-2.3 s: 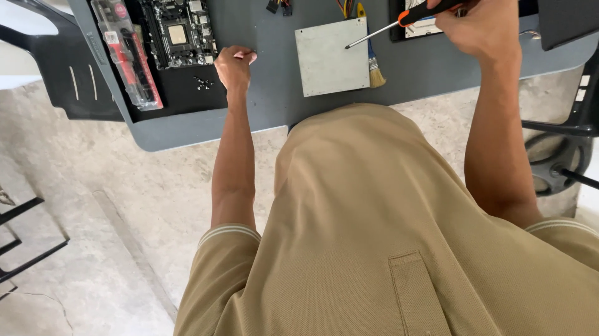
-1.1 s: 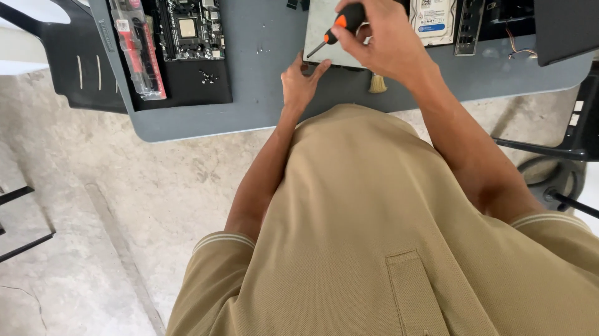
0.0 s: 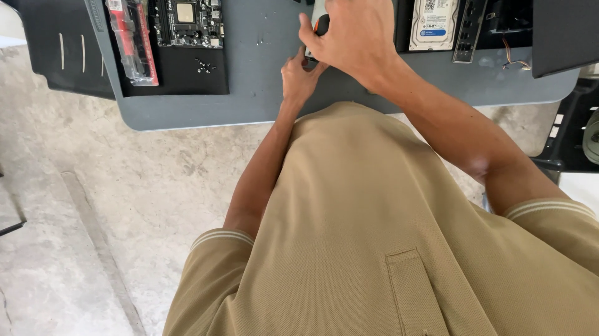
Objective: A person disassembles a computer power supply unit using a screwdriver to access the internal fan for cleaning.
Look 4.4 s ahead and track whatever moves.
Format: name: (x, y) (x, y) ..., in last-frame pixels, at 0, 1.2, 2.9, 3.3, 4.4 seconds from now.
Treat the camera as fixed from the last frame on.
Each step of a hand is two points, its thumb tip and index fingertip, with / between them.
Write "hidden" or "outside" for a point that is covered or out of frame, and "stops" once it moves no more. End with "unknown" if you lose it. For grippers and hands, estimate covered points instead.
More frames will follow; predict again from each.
orange and black screwdriver: (318, 28) (319, 18) (309, 33) (310, 36) (306, 41)
grey metal power supply unit: (328, 26) (330, 26) (339, 43) (342, 46) hidden
left hand: (330, 58)/(314, 55) (331, 54)/(313, 53) (318, 46)/(310, 48) (317, 50)/(311, 45) (304, 50)/(299, 56)
right hand: (304, 13)/(337, 28) (311, 8)/(334, 13) (327, 26)/(318, 41) (325, 36)/(316, 45) (324, 48)/(307, 38)

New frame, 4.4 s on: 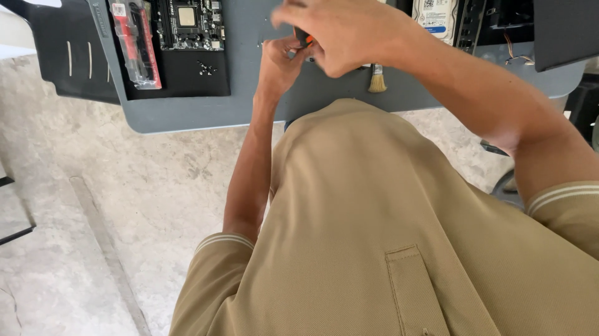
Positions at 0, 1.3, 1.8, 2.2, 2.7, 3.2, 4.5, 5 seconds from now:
orange and black screwdriver: (305, 38) (315, 44) (314, 46) (298, 33) (303, 38) (312, 41) hidden (405, 36)
left hand: (304, 50)/(299, 56) (313, 48)/(297, 55) (309, 49)/(293, 52) (297, 48)/(278, 51) (297, 45)/(294, 54) (308, 64)/(314, 49) (257, 55)/(254, 46) (262, 54)/(257, 45)
right hand: (323, 45)/(306, 36) (335, 43)/(326, 54) (329, 40)/(324, 46) (298, 41)/(313, 30) (311, 40)/(316, 30) (322, 40)/(317, 37) unknown

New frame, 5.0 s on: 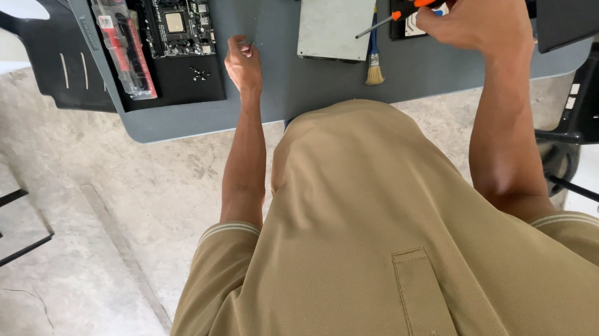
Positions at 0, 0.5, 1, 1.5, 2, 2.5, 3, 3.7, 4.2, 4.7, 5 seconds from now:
orange and black screwdriver: (397, 16) (382, 18) (391, 14) (388, 18) (392, 19) (392, 20) (392, 26) (399, 9) (387, 19) (386, 23) (396, 28)
grey metal power supply unit: (334, 26) (334, 26) (341, 14) (341, 15) (340, 13) (340, 13) (340, 13) (340, 14) stops
small silver screw: (358, 57) (358, 57) (358, 57) (367, 42) (368, 41) (369, 42) (369, 43) hidden hidden hidden hidden
left hand: (251, 46)/(245, 37) (338, 58)/(324, 18) (350, 45)/(343, 6) (351, 46)/(343, 6) (351, 45)/(342, 5) (351, 45)/(342, 5) (351, 45)/(341, 5) (369, 34)/(373, 38) (368, 37)/(372, 39) (378, 27)/(378, 40) (375, 27)/(377, 42)
right hand: (432, 13)/(458, 14) outside/(412, 21) outside/(411, 6) (398, 5)/(402, 14) (401, 7)/(412, 3) (397, 10)/(413, 1) (374, 11)/(410, 17) (383, 7)/outside (383, 31)/(382, 11) (383, 6)/(410, 7) (425, 36)/(393, 36)

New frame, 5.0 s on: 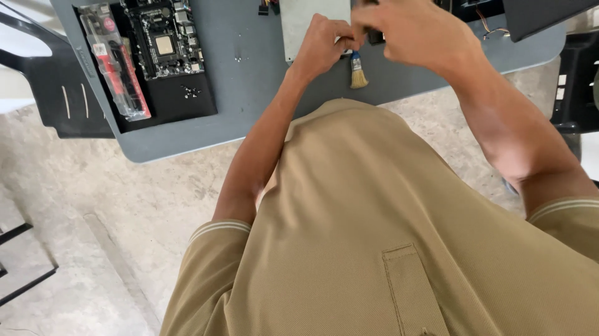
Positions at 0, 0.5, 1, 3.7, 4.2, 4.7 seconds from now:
orange and black screwdriver: (371, 34) (356, 30) (362, 21) (370, 36) (374, 28) (421, 19)
grey metal power supply unit: (316, 26) (316, 26) (317, 28) (319, 28) (318, 29) (319, 42)
small silver screw: hidden hidden hidden hidden (348, 51) (254, 71)
left hand: (353, 36)/(357, 49) (362, 45)/(357, 33) (368, 46)/(348, 44) (352, 53)/(354, 47) (351, 52)/(351, 53) (258, 67)/(260, 62)
right hand: (398, 38)/(369, 41) (374, 30)/(359, 40) (363, 27)/(374, 28) (391, 30)/(382, 30) (411, 25)/(386, 30) (460, 16)/(488, 28)

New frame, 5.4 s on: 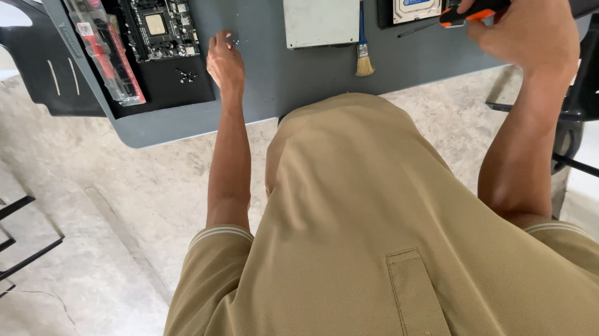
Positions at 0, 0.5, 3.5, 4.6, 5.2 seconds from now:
orange and black screwdriver: (446, 21) (440, 45) (383, 55) (384, 50) (385, 50)
grey metal power supply unit: (322, 18) (322, 18) (324, 19) (320, 30) (321, 32)
left hand: (228, 51)/(229, 32) (238, 62)/(237, 52) (307, 48)/(306, 50) (332, 70)/(302, 50) (333, 68)/(302, 42)
right hand: (479, 27)/(466, 12) (460, 54)/(471, 39) outside (379, 72)/(391, 53) (380, 72)/(392, 54)

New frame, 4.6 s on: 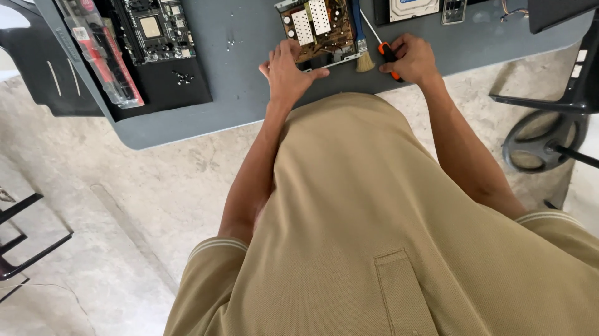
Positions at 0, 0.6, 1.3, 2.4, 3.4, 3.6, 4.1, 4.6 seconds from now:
orange and black screwdriver: (384, 49) (385, 49) (397, 59) (387, 71) (386, 32) (384, 36) (402, 65) (382, 43)
grey metal power supply unit: (318, 30) (319, 31) (322, 21) (319, 6) (320, 2) (317, 1) outside (311, 3)
left hand: (330, 71)/(300, 52) (331, 69)/(300, 43) (339, 56)/(327, 36) (361, 35)/outside (339, 41)/(330, 23) (336, 38)/(332, 27) (338, 32)/(331, 23) (300, 21)/(290, 8)
right hand: (379, 71)/(392, 51) (380, 71)/(392, 52) (399, 71)/(404, 62) (348, 2)/(356, 4) (381, 29)/(390, 29) (379, 47)/(389, 33) (397, 69)/(396, 75) (366, 36)/(369, 42)

